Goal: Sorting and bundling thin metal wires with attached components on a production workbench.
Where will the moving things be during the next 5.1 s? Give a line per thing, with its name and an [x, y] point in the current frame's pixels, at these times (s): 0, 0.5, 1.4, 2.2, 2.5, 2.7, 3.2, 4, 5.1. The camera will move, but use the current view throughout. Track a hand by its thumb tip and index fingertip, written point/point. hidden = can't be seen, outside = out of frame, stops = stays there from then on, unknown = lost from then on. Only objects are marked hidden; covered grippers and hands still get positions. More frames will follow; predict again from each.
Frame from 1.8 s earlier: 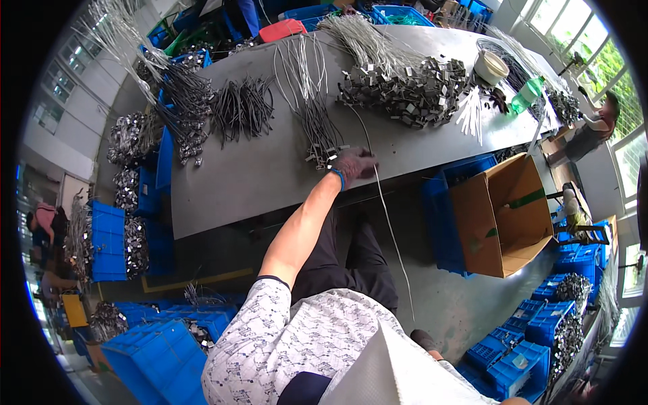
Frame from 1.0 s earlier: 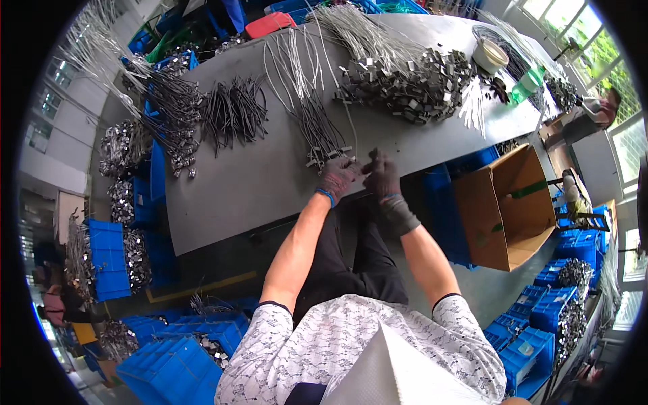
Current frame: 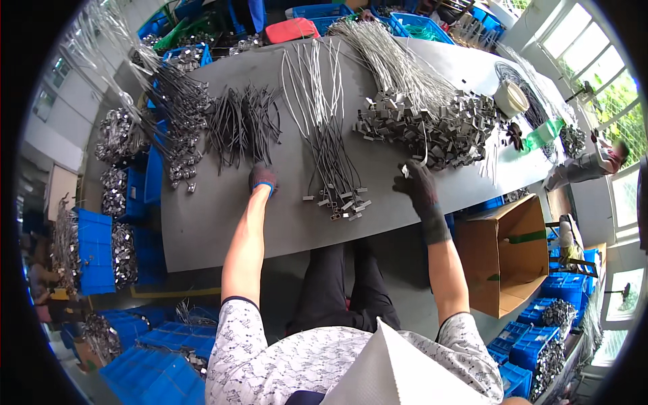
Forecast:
thin metal wire with clip: [424, 147] [429, 239] [401, 276] [373, 132] hidden hidden hidden hidden hidden
thin metal wire with clip: hidden hidden hidden hidden hidden hidden [432, 178] [410, 249] [400, 278]
thin black sleeve: hidden hidden hidden hidden hidden hidden [287, 135] [382, 219] [369, 172]
left hand: [271, 167]/[270, 171] [358, 205]/[360, 207] [392, 188]/[389, 189] [386, 222]/[384, 223] [322, 165]/[319, 167] [284, 138]/[281, 139] [295, 158]/[294, 162] [378, 239]/[374, 241] [396, 212]/[396, 213]
right hand: [410, 169]/[407, 165] [417, 348]/[419, 348] [405, 362]/[403, 360] [398, 211]/[388, 208] [415, 169]/[426, 160] [410, 160]/[418, 151] [425, 210]/[426, 204] [399, 360]/[398, 355] [409, 348]/[409, 344]

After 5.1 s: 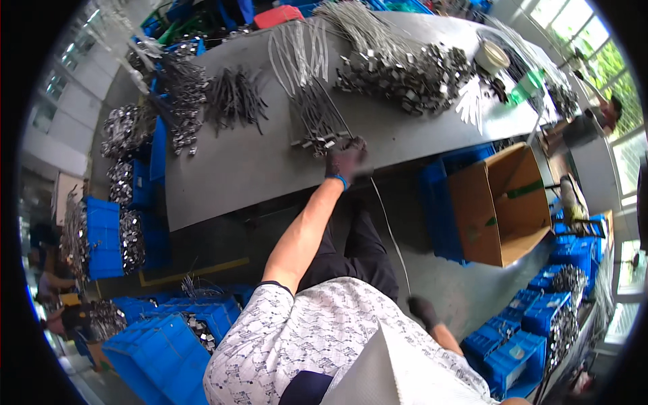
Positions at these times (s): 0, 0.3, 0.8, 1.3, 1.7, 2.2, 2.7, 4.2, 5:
bundle of sleeved metal wires: [309, 91] [309, 91] [309, 91] [325, 99] [314, 113] [369, 177] [280, 56] [236, 54] [252, 49]
white tie strip: hidden hidden hidden hidden hidden hidden hidden [440, 121] [242, 92]
thin metal wire with clip: [386, 218] [340, 94] hidden hidden hidden hidden hidden hidden hidden
thin black sleeve: [337, 111] [360, 132] hidden hidden hidden hidden hidden hidden hidden
left hand: [367, 144]/[368, 146] [381, 175]/[382, 178] [313, 131]/[309, 135] [326, 137]/[322, 138] [338, 155]/[333, 150] [345, 118]/[354, 121] outside [252, 48]/[270, 28] [275, 53]/[270, 74]
right hand: [409, 302]/[409, 299] [389, 180]/[381, 178] [349, 127]/[352, 129] [318, 119]/[332, 118] [325, 134]/[331, 134] [394, 231]/[387, 218] [324, 142]/[324, 116] [424, 148]/[424, 150] [233, 132]/[236, 138]

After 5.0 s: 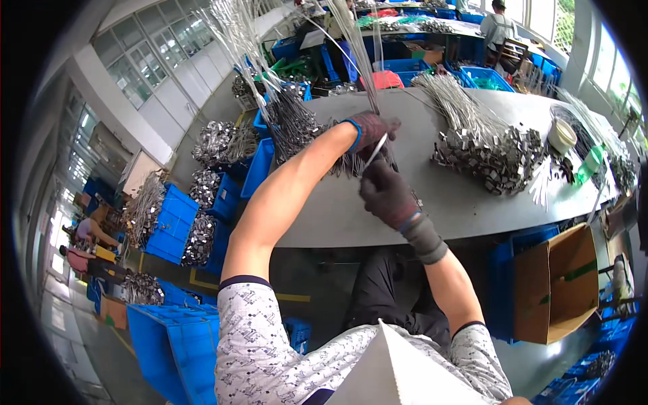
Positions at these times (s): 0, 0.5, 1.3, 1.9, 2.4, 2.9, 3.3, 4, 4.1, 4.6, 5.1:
bundle of sleeved metal wires: [376, 113] [384, 123] [397, 137] [398, 127] [401, 130] [400, 133] [399, 134] [396, 139] [396, 139] [395, 145] [400, 144]
white tie strip: [377, 150] [368, 169] [404, 138] [401, 124] [401, 133] [403, 129] [397, 132] [398, 143] stops
left hand: [399, 124]/[391, 140] [407, 134]/[399, 146] [381, 110]/[387, 116] [407, 107]/[409, 112] [406, 109]/[409, 111] [402, 123]/[406, 118] [368, 118]/[374, 124] [400, 122]/[405, 124] [398, 124]/[403, 125] [398, 139]/[397, 133] [385, 140]/[385, 149]
right hand: [364, 178]/[365, 183] [378, 166]/[368, 166] [424, 143]/[421, 147] [415, 123]/[409, 128] [411, 120]/[415, 120] [411, 136]/[401, 130] [421, 143]/[428, 141] [414, 134]/[414, 147] [409, 131]/[412, 140] [409, 144]/[399, 149] [413, 147]/[417, 144]

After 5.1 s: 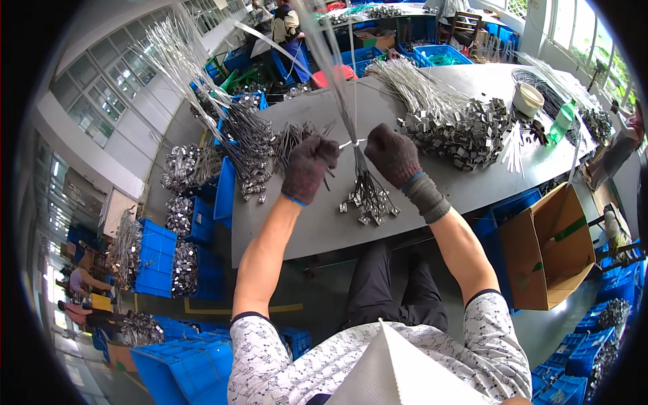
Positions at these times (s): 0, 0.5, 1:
bundle of sleeved metal wires: [354, 141] [304, 148] [201, 161]
left hand: [336, 140]/[339, 148] [309, 126]/[321, 136] [193, 131]/[200, 134]
right hand: [369, 140]/[374, 137] [393, 170]/[397, 162] [410, 219]/[412, 217]

